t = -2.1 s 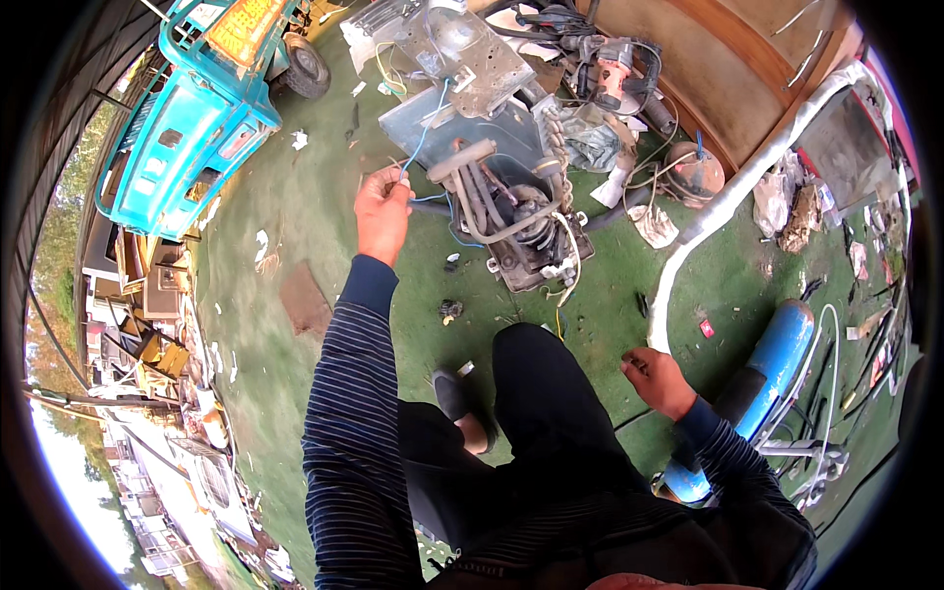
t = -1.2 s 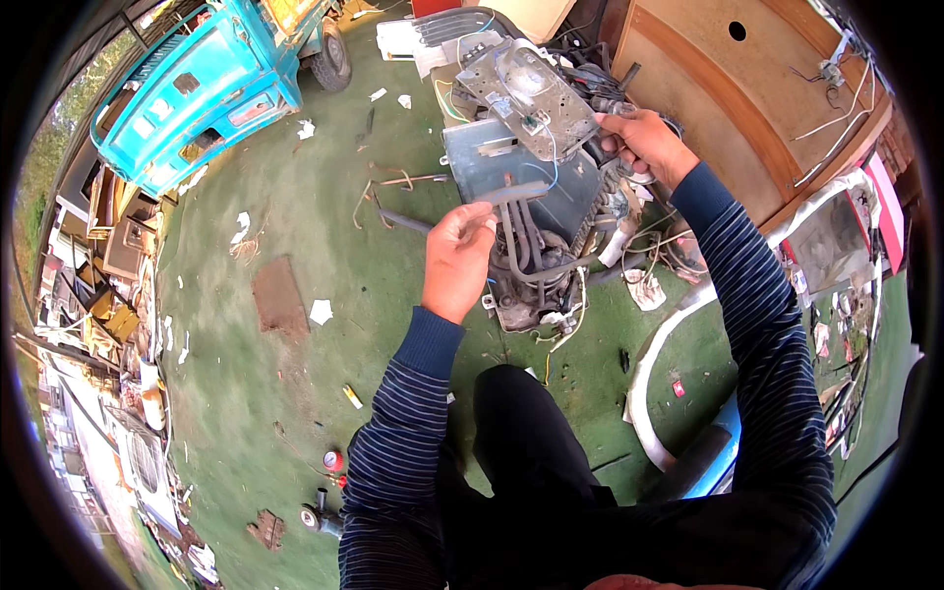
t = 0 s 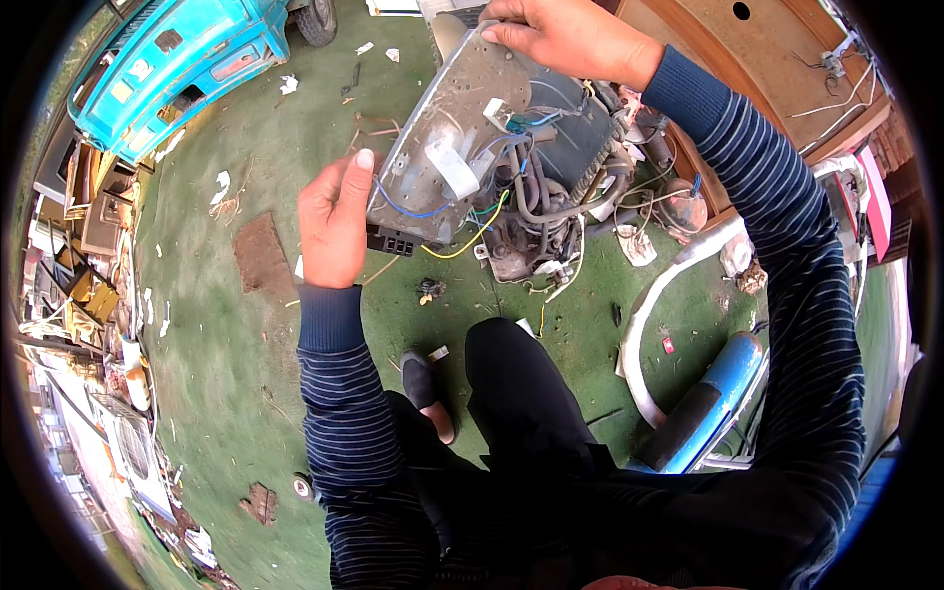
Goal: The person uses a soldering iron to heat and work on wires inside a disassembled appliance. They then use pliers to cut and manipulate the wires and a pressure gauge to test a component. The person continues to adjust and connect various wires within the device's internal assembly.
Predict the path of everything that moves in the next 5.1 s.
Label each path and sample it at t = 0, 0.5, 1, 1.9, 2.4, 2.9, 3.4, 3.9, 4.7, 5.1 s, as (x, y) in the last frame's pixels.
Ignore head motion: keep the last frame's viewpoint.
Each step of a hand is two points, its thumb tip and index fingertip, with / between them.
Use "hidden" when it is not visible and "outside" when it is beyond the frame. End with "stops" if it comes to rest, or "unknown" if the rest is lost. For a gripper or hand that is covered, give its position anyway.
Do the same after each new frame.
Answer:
grey metal electrical control box: (450, 147) (422, 154) (379, 144) (437, 144) (411, 142) (416, 148) (461, 153) (427, 163) (512, 258) (570, 247)
black and yellow-green wire bundle: (494, 206) (494, 206) (471, 181) (538, 173) (562, 154) (511, 158) (588, 130) (568, 101) (570, 142) (614, 144)
left hand: (368, 159)/(375, 163) (347, 183)/(356, 179) (312, 179)/(344, 168) (379, 160)/(408, 158) (351, 163)/(380, 156) (354, 172)/(388, 165) (396, 165)/(427, 163) (376, 177)/(408, 173) (457, 281)/(501, 277) (516, 250)/(551, 252)
right hand: (502, 33)/(511, 32) (470, 24)/(479, 34) (501, 199)/(489, 144) (548, 146)/(544, 121) (555, 148)/(565, 116) (538, 155)/(507, 116) (619, 103)/(612, 82) (598, 64)/(604, 62) (556, 85)/(572, 91) (564, 92)/(557, 75)

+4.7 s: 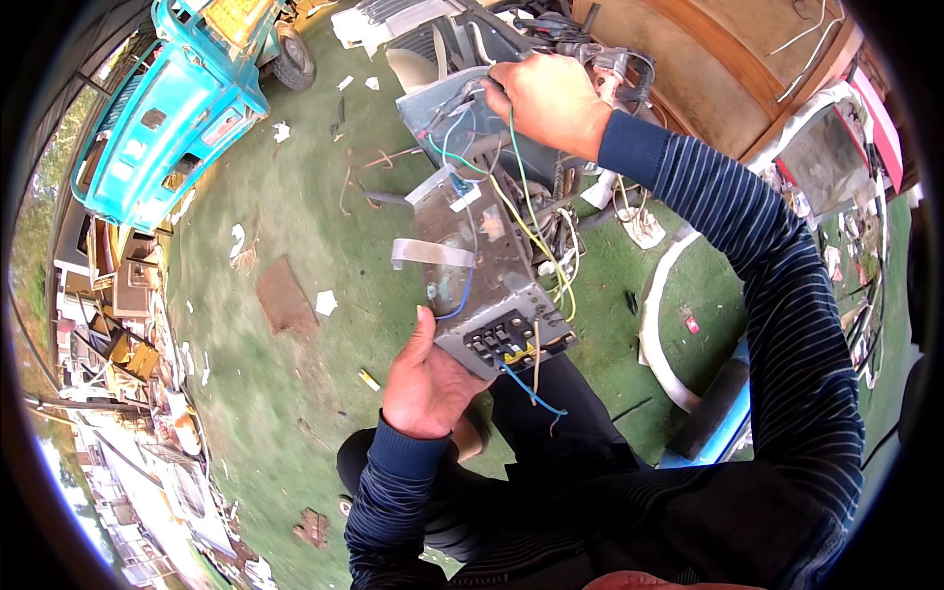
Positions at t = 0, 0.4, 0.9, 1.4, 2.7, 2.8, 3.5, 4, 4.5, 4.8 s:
grey metal electrical control box: (484, 273) (536, 253) (503, 199) (503, 192) (501, 180) (500, 183) (493, 177) (485, 182) (494, 176) (495, 182)
black and yellow-green wire bundle: (509, 147) (545, 141) (537, 133) (549, 148) (537, 145) (536, 147) (530, 154) (526, 153) (532, 154) (556, 167)
left hand: (420, 308)/(471, 295) (468, 270)/(514, 262) (462, 209)/(481, 201) (480, 210)/(492, 208) (484, 195)/(486, 196) (487, 198)/(488, 200) (483, 201)/(481, 199) (473, 197)/(461, 187) (480, 204)/(468, 198) (476, 203)/(466, 202)
right hand: (490, 92)/(511, 91) (491, 99)/(484, 82) (545, 124)/(539, 104) (562, 152)/(555, 125) (559, 173)/(548, 135) (556, 175)/(545, 138) (557, 185)/(545, 146) (559, 187)/(547, 147) (570, 192)/(559, 151) (598, 189)/(586, 147)

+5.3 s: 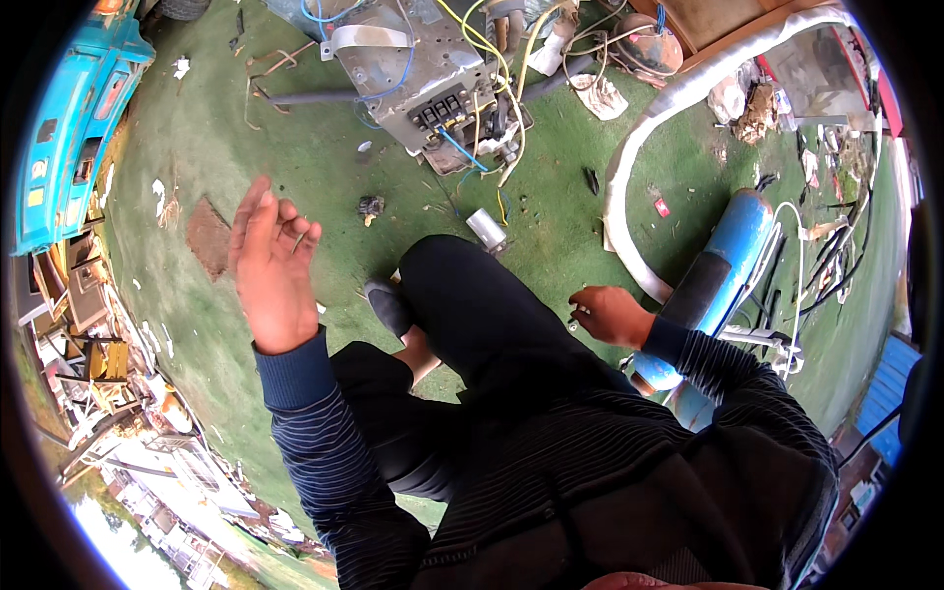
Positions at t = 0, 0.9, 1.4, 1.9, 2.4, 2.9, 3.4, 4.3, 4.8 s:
white-sleeved cable with yellow and blue wires: (518, 147) (518, 147) (518, 147) (518, 147) (534, 116) (579, 47) (521, 20) (511, 18) (524, 17)
left hand: (269, 197)/(271, 179) (301, 293)/(311, 282) (263, 318)/(269, 315) (281, 298)/(285, 296) (308, 288)/(308, 280) (408, 33)/(411, 5) (433, 5)/outside (460, 14)/outside (432, 12)/outside
right hand: (576, 315)/(575, 305) (526, 287)/(530, 284) (515, 270)/(519, 267) (524, 210)/(522, 212) (528, 158)/(526, 164) (574, 66)/(569, 58) (500, 28)/(491, 17) (502, 29)/(493, 41) (533, 35)/(521, 16)

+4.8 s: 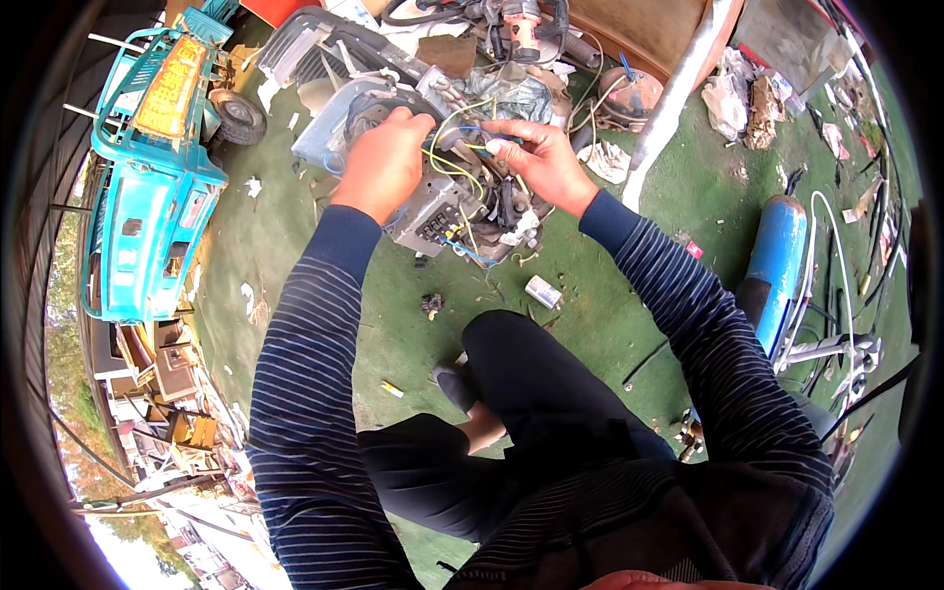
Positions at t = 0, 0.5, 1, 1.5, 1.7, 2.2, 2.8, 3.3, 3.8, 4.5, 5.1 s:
white-sleeved cable with yellow and blue wires: (465, 142) (437, 137) (432, 132) (407, 138) (394, 168) (407, 207) (407, 210) (391, 166) (397, 158) (418, 145) (420, 150)
left hand: (414, 150)/(425, 130) (382, 163)/(393, 146) (396, 147)/(393, 143) (376, 174)/(388, 160) (369, 215)/(383, 189) (408, 261)/(419, 225) (409, 250)/(398, 214) (358, 247)/(390, 235) (396, 260)/(399, 255) (421, 235)/(418, 232) (418, 240)/(415, 236)
right hand: (491, 145)/(481, 130) (509, 160)/(511, 175) (578, 251)/(579, 263) (586, 278)/(585, 287) (569, 251)/(567, 261) (473, 258)/(478, 281) (432, 275)/(432, 276) (398, 220)/(423, 223) (415, 213)/(420, 212) (424, 209)/(441, 204) (424, 216)/(436, 210)

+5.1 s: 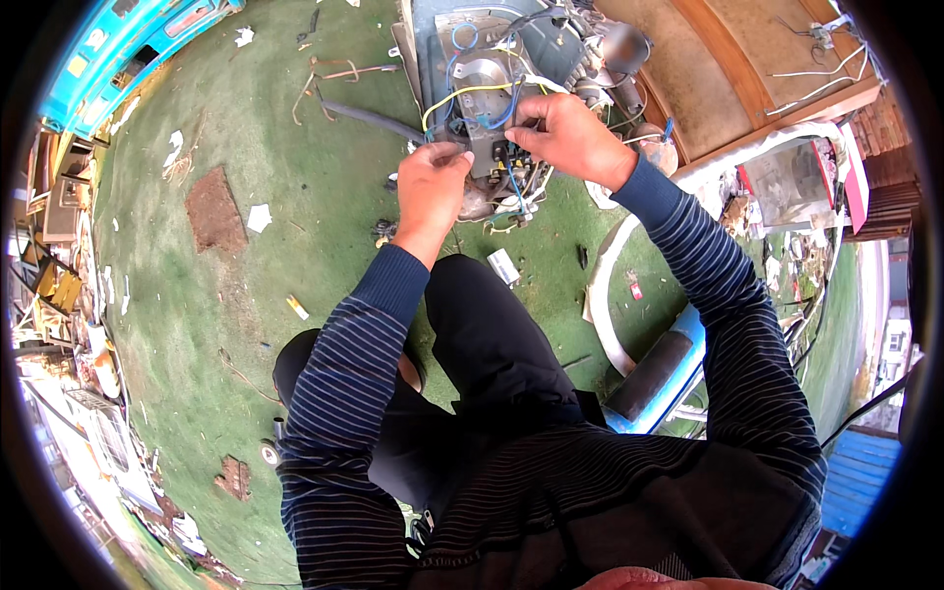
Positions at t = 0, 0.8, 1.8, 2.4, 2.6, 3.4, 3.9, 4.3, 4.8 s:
left hand: (467, 154)/(455, 151) (470, 151)/(459, 151) (479, 141)/(466, 142) (484, 139)/(471, 142) (485, 141)/(474, 144) (477, 146)/(472, 144) (479, 192)/(452, 184) (487, 232)/(473, 208) (495, 259)/(487, 228)
right hand: (512, 135)/(522, 137) (518, 127)/(529, 134) (516, 128)/(530, 133) (522, 135)/(533, 134) (521, 138)/(534, 136) (544, 188)/(544, 178) (557, 349)/(552, 348) (547, 335)/(542, 333) (542, 339)/(538, 337)

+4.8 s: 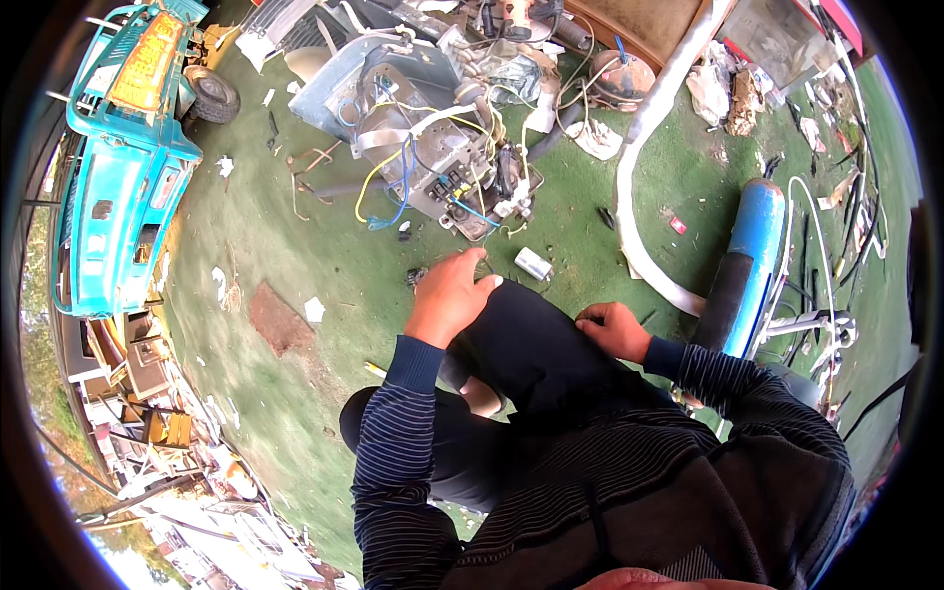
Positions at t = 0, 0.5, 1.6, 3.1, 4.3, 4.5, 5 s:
black and yellow-green wire bundle: (443, 112) (443, 112) (443, 112) (440, 105) (470, 95) stops
white-sleeved cable with yellow and blue wires: (431, 119) (431, 119) (431, 119) (431, 119) (411, 127) (402, 130) (394, 133)
left hand: (493, 279)/(478, 251) (493, 298)/(481, 265) (737, 431)/(737, 419) (489, 241)/(490, 241) (400, 199)/(391, 192) (403, 199)/(386, 188) (356, 353)/(348, 344)
right hand: (583, 325)/(581, 323) (581, 325)/(579, 324) (584, 315)/(584, 316) outside/(423, 2) (586, 297)/(584, 295) (591, 314)/(591, 314) (577, 310)/(579, 310)

